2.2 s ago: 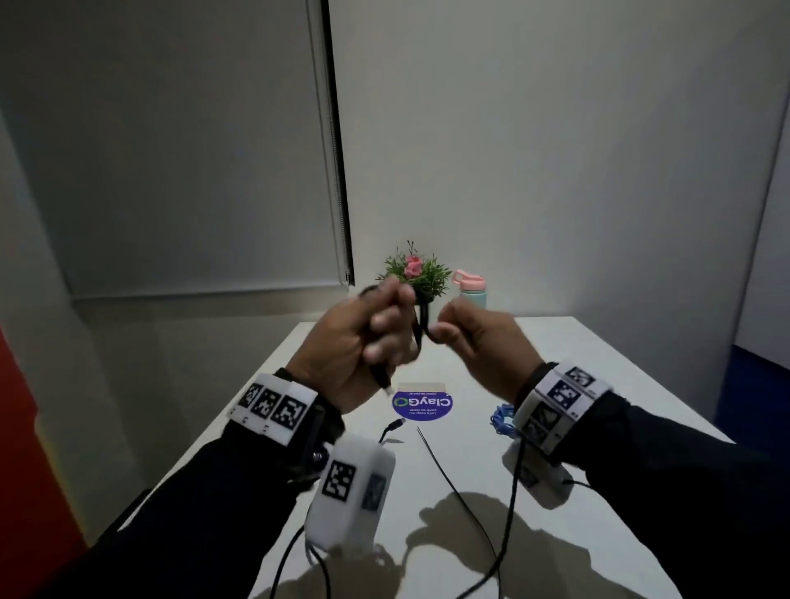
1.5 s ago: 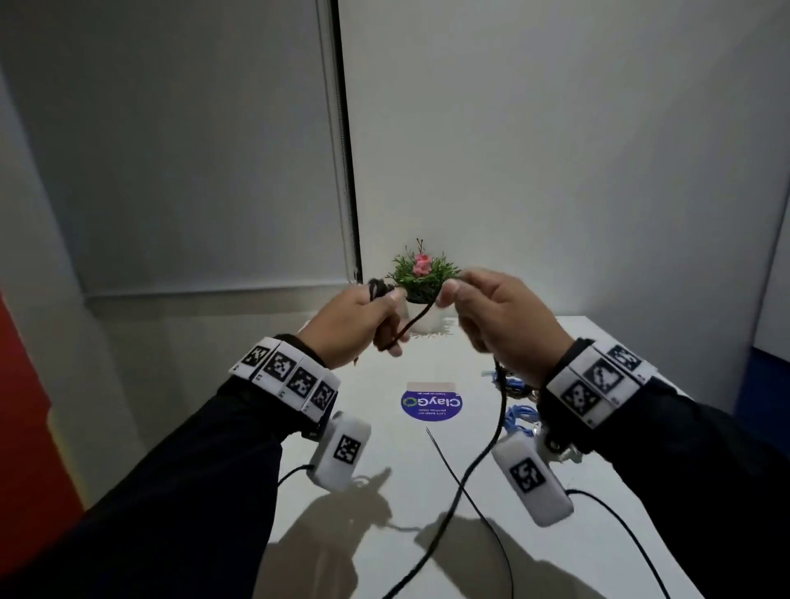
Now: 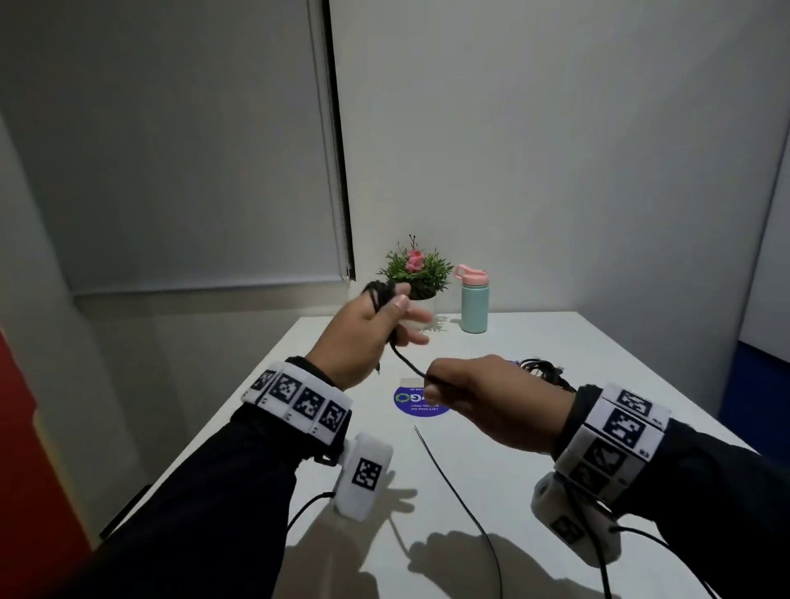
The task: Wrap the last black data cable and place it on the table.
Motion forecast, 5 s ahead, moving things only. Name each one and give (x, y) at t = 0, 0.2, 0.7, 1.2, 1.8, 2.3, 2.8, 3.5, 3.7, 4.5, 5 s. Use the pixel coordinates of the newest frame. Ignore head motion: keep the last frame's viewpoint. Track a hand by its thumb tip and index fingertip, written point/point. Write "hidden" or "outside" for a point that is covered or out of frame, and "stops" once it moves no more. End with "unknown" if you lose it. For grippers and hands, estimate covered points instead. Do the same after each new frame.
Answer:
thick black USB cable: (385, 309) (428, 360) (444, 387) (438, 347) (438, 352) (421, 346) (430, 334) (429, 356) (418, 341) (397, 346) (432, 341)
left hand: (401, 298)/(416, 299) (446, 311)/(432, 383) (475, 326)/(457, 359) (424, 317)/(441, 331) (427, 310)/(436, 318) (408, 307)/(410, 333) (418, 306)/(422, 327) (431, 321)/(426, 341) (418, 310)/(418, 329) (411, 324)/(391, 333) (425, 311)/(431, 330)
right hand: (427, 384)/(442, 397) (437, 356)/(442, 341) (443, 349)/(433, 353) (445, 311)/(440, 316) (440, 346)/(438, 353) (435, 331)/(422, 335) (422, 342)/(410, 349) (431, 346)/(444, 366) (428, 340)/(427, 353) (473, 321)/(468, 323) (442, 321)/(424, 324)

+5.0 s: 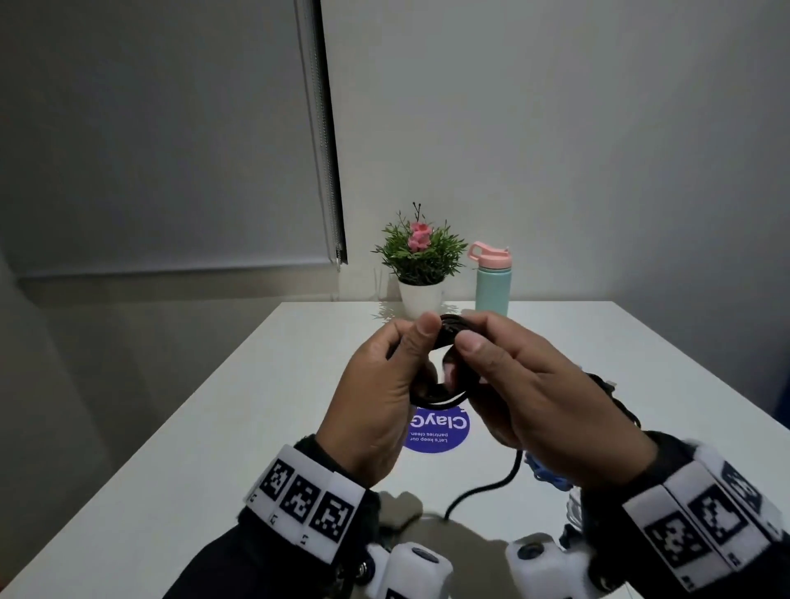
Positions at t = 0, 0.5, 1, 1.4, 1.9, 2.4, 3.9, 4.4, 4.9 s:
thick black USB cable: (444, 363) (450, 443) (440, 393) (446, 382) (442, 377) (436, 365) (442, 391) (473, 416) (470, 395)
left hand: (434, 314)/(443, 342) (471, 338)/(464, 394) (437, 310)/(436, 354) (453, 366)/(461, 337) (441, 356)/(454, 346) (435, 361)/(430, 368) (443, 352)/(431, 370) (455, 400)/(456, 404) (471, 357)/(450, 372)
right hand: (463, 334)/(432, 336) (447, 390)/(441, 404) (470, 336)/(471, 352) (467, 347)/(454, 359) (466, 349)/(459, 347) (438, 385)/(439, 384) (491, 345)/(492, 359) (498, 339)/(496, 336) (481, 370)/(484, 392)

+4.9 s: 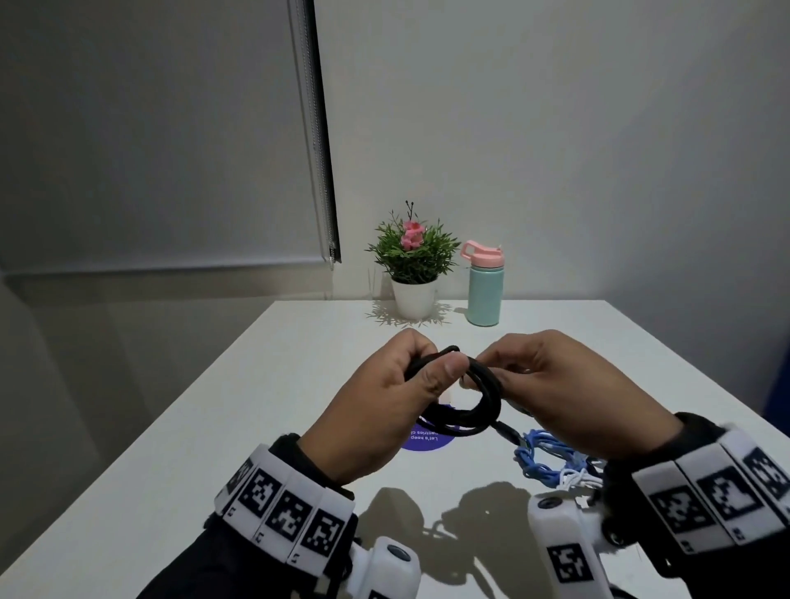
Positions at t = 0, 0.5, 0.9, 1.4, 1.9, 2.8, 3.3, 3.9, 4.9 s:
thick black USB cable: (457, 393) (429, 368) (427, 376) (426, 371) (436, 388) (429, 373) (441, 370) (427, 365) (438, 377)
left hand: (457, 355)/(437, 370) (426, 328)/(426, 356) (406, 360)/(412, 366) (431, 340)/(422, 361) (447, 360)/(426, 372) (412, 368)/(427, 366) (444, 349)/(439, 365) (401, 313)/(423, 342) (437, 341)/(452, 344)
right hand: (468, 368)/(471, 390) (451, 363)/(436, 366) (425, 391)/(430, 387) (442, 363)/(459, 407) (480, 328)/(479, 345) (430, 380)/(430, 391) (445, 359)/(451, 403) (464, 340)/(441, 352) (467, 358)/(450, 371)

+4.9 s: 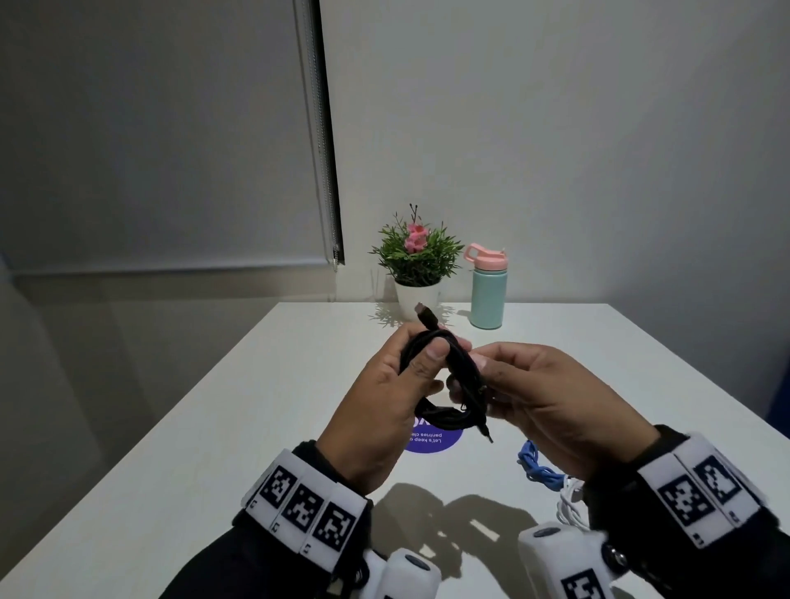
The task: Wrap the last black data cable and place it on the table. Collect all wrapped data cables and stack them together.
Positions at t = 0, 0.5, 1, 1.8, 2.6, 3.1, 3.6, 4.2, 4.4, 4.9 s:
thick black USB cable: (444, 379) (435, 362) (426, 371) (442, 340) (438, 349) (424, 357) (422, 376) (377, 487) (384, 482) (388, 487)
coiled blue cable: (538, 466) (538, 466) (538, 466) (538, 466) (538, 466) (538, 466) (538, 466) (538, 466) (538, 466) (453, 445)
left hand: (443, 344)/(459, 347) (425, 325)/(441, 331) (439, 351)/(427, 328) (445, 348)/(436, 306) (437, 349)/(442, 335) (418, 346)/(422, 334) (421, 339)/(421, 329) (381, 461)/(400, 421) (384, 454)/(403, 419) (379, 431)/(393, 420)
right hand: (473, 361)/(456, 374) (445, 370)/(445, 372) (452, 381)/(446, 388) (451, 354)/(441, 362) (460, 361)/(442, 358) (443, 369)/(433, 369) (445, 385)/(450, 407) (442, 439)/(466, 457) (521, 446)/(555, 453) (473, 441)/(492, 450)

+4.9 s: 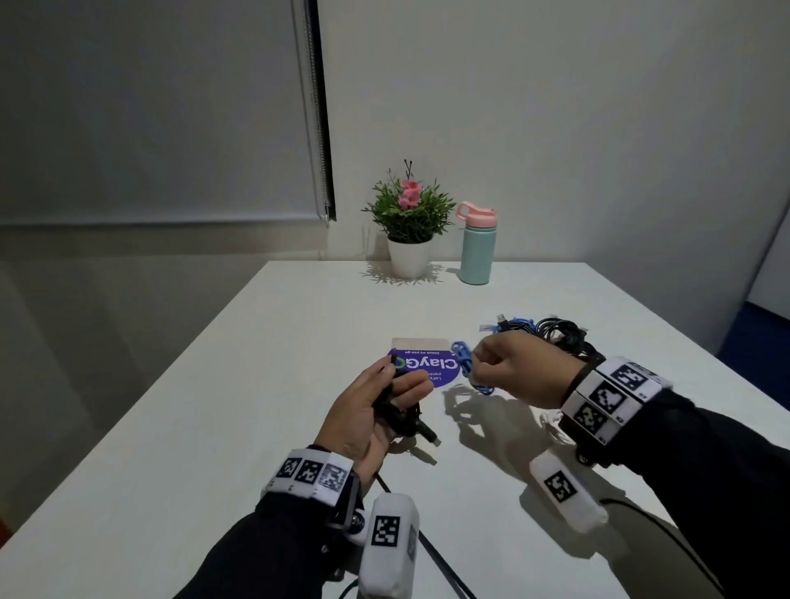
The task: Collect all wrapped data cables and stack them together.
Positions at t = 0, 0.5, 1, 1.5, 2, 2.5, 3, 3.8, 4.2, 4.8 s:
thick black USB cable: (399, 414) (395, 421) (407, 435) (402, 424) (396, 420) (398, 420) (399, 425) (390, 418) (397, 417) (397, 424)
coiled blue cable: (469, 366) (401, 387) (418, 401) (396, 373) (391, 371) (387, 371) (383, 372) (370, 368) stops
coiled white cable: (555, 427) (555, 427) (533, 417) (417, 382) (411, 391) (402, 391) (402, 404) (394, 401) (370, 380) (367, 380)
small black braided cable: (619, 376) (619, 376) (619, 376) (619, 376) (530, 388) (410, 382) (407, 389) (393, 392) (375, 372) hidden
thin black coiled cable: (516, 329) (516, 329) (516, 329) (516, 329) (516, 329) (516, 329) (481, 340) (408, 365) (403, 380) (411, 379)
blue cable with clear plugs: (515, 326) (515, 326) (515, 326) (515, 326) (515, 326) (515, 326) (515, 326) (515, 326) (515, 326) (499, 332)
left hand: (392, 365)/(400, 358) (408, 377)/(403, 355) (418, 383)/(415, 363) (421, 381)/(421, 363) (410, 375)/(407, 364) (403, 360)/(409, 361) (414, 379)/(405, 361) (402, 365)/(377, 353) (414, 378)/(381, 353) (409, 380)/(380, 353)
right hand: (475, 373)/(492, 379) (463, 378)/(450, 381) (539, 430)/(551, 433) (441, 405)/(415, 408) (534, 393)/(545, 398) (429, 398)/(430, 398) (442, 354)/(446, 364) (419, 373)/(415, 346) (419, 368)/(393, 356) (504, 345)/(508, 340)

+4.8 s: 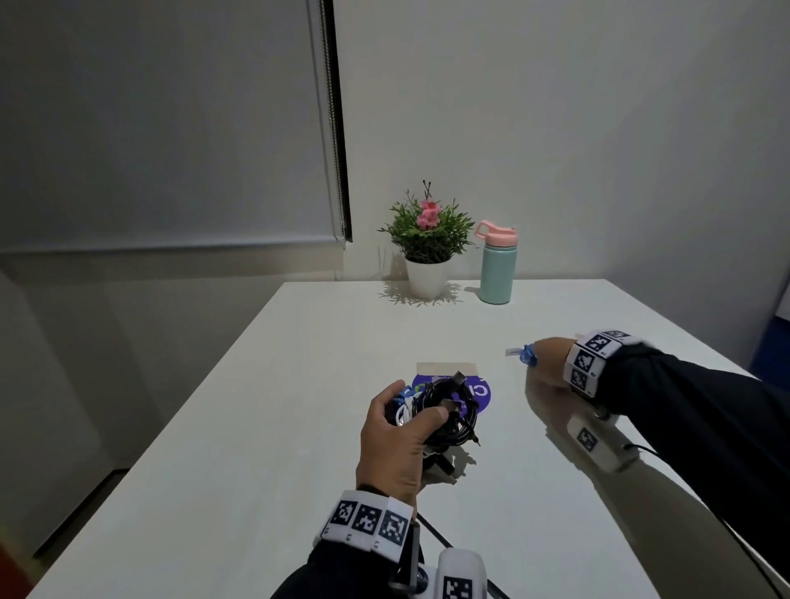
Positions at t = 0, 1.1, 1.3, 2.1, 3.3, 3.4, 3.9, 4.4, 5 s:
coiled blue cable: (401, 398) (405, 397) (411, 393) (402, 397) (391, 400) (391, 397) (395, 396) (395, 396) (384, 396)
coiled white cable: (404, 413) (414, 404) (418, 408) (406, 407) (395, 407) (396, 405) (399, 405) (399, 406) (387, 404)
thin black coiled cable: (447, 410) (439, 401) (440, 400) (433, 401) hidden hidden hidden hidden hidden
blue cable with clear plugs: (528, 354) (450, 382) (456, 390) (462, 401) (445, 391) (451, 392) (453, 394) (453, 395) (432, 400)
black coiled cable: (599, 362) (599, 362) (599, 362) (571, 363) (478, 353) (485, 351) (557, 370) (573, 320) (428, 369)
large black coiled cable: (624, 385) (624, 385) (624, 385) hidden (485, 394) (493, 392) (559, 405) (600, 472) (600, 472)
left hand: (448, 413)/(412, 381) (460, 398)/(411, 373) (478, 410)/(408, 372) (453, 404)/(412, 378) (438, 393)/(397, 378) (439, 393)/(399, 378) (443, 399)/(405, 377) (443, 399)/(404, 378) (424, 381)/(377, 374)
right hand: (535, 369)/(538, 363) (472, 399)/(461, 404) (492, 412)/(467, 417) (573, 373)/(582, 378) (499, 378)/(484, 342) (510, 378)/(493, 343) (566, 377)/(576, 367) (572, 316)/(586, 320) (467, 414)/(426, 386)

